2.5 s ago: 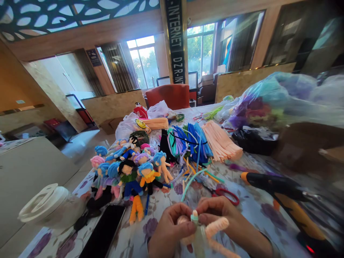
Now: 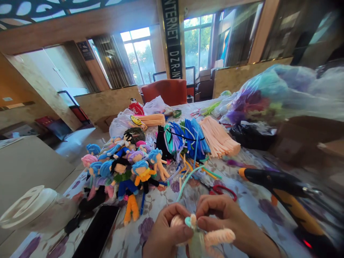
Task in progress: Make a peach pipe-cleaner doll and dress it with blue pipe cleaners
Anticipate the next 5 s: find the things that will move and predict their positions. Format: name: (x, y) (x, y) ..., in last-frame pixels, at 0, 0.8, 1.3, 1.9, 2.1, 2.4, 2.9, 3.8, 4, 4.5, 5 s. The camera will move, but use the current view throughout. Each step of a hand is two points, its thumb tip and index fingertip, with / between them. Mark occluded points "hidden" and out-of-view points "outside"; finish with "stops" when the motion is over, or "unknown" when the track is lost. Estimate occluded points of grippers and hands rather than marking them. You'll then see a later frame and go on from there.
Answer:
peach pipe-cleaner doll with mint top: (196, 237) (195, 236) (193, 234) (196, 241) (196, 241) (196, 240) (196, 240) (194, 234) (193, 231) (191, 225) (191, 222)
left hand: (192, 232)/(188, 221) (192, 231)/(185, 224) (188, 226)/(184, 221) (194, 238)/(189, 227) (194, 239)/(189, 226) (193, 234)/(186, 226) (197, 236)/(188, 226) (193, 227)/(188, 223) (190, 224)/(187, 221) (188, 219)/(186, 215) (191, 216)/(189, 215)
right hand: (196, 223)/(198, 227) (194, 223)/(195, 227) (198, 215)/(197, 229) (196, 228)/(197, 230) (196, 229)/(198, 231) (195, 230)/(195, 227) (195, 230)/(195, 228) (200, 220)/(194, 232) (205, 206)/(192, 225) (200, 224)/(188, 222) (199, 212)/(197, 219)

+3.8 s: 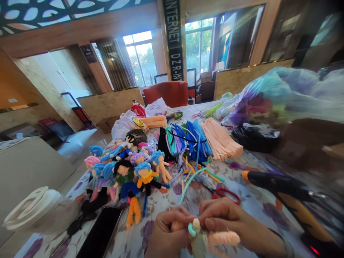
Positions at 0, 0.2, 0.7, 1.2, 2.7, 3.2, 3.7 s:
peach pipe-cleaner doll with mint top: (198, 238) (197, 235) (195, 229) (195, 226) (195, 224) (195, 226) (198, 231)
left hand: (197, 231)/(192, 227) (194, 228)/(190, 224) (192, 222)/(190, 218) (195, 220)/(193, 218) (195, 223)/(194, 220) (196, 228)/(194, 225) (200, 240)/(201, 244)
right hand: (204, 223)/(199, 236) (209, 209)/(196, 229) (205, 228)/(192, 225) (204, 215)/(201, 223) (202, 217)/(206, 228) (207, 218)/(207, 227) (203, 224)/(209, 240)

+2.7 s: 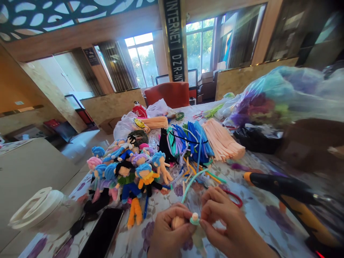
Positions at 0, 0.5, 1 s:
peach pipe-cleaner doll with mint top: (196, 226) (196, 228) (199, 233)
left hand: (196, 225)/(195, 222) (197, 230)/(194, 227) (201, 243)/(201, 246)
right hand: (203, 219)/(206, 230) (208, 220)/(208, 229) (203, 226)/(210, 243)

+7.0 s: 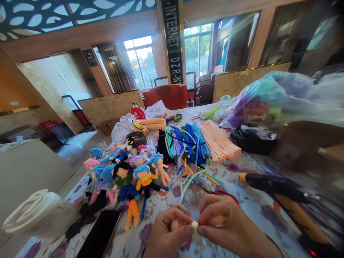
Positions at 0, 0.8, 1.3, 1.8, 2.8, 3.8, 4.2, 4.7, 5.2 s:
peach pipe-cleaner doll with mint top: (195, 229) (195, 229) (192, 228) (190, 211) (189, 228) (186, 228) (189, 231) stops
left hand: (194, 226)/(192, 230) (194, 235)/(192, 235) (187, 217)/(187, 221) (185, 214)/(182, 195) (192, 220)/(184, 194) (188, 215)/(189, 214) (190, 213)/(198, 217) (190, 220)/(191, 218) (192, 224)/(190, 220)
right hand: (199, 228)/(196, 231) (199, 226)/(197, 240) (198, 222)/(193, 223) (195, 204)/(198, 207) (202, 223)/(198, 226) (192, 224)/(188, 222) (192, 223)/(193, 227) (192, 221)/(195, 227) (194, 224)/(192, 228)

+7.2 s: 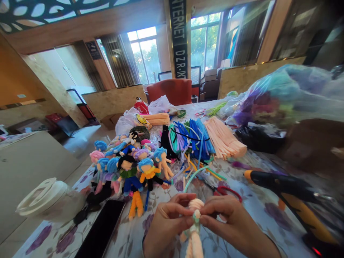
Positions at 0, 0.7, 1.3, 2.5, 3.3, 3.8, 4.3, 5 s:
right hand: (197, 217)/(196, 224) (197, 218)/(196, 227) (197, 218)/(201, 232) (198, 218)/(199, 227) (199, 219)/(199, 227) (197, 215)/(198, 225) (197, 216)/(198, 227) (197, 215)/(199, 229)

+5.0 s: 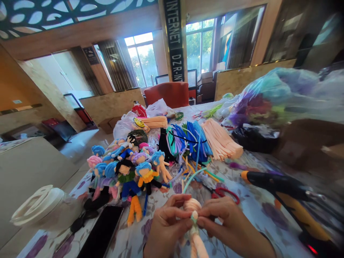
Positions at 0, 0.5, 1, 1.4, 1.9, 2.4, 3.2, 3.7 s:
peach pipe-cleaner doll with mint top: (195, 226) (195, 226) (195, 226) (195, 226) (188, 212) (188, 202) (189, 203) (191, 202)
left hand: (193, 221)/(192, 218) (195, 222)/(192, 220) (194, 220)/(193, 219) (193, 218)/(192, 221) (185, 210)/(189, 203) (190, 207)/(186, 202) (192, 210)/(190, 202) (184, 202)/(185, 205)
right hand: (195, 219)/(197, 232) (196, 218)/(194, 227) (196, 217)/(195, 225) (194, 217)/(194, 225) (190, 215)/(188, 213) (193, 207)/(191, 200) (194, 206)/(198, 211) (197, 203)/(200, 211)

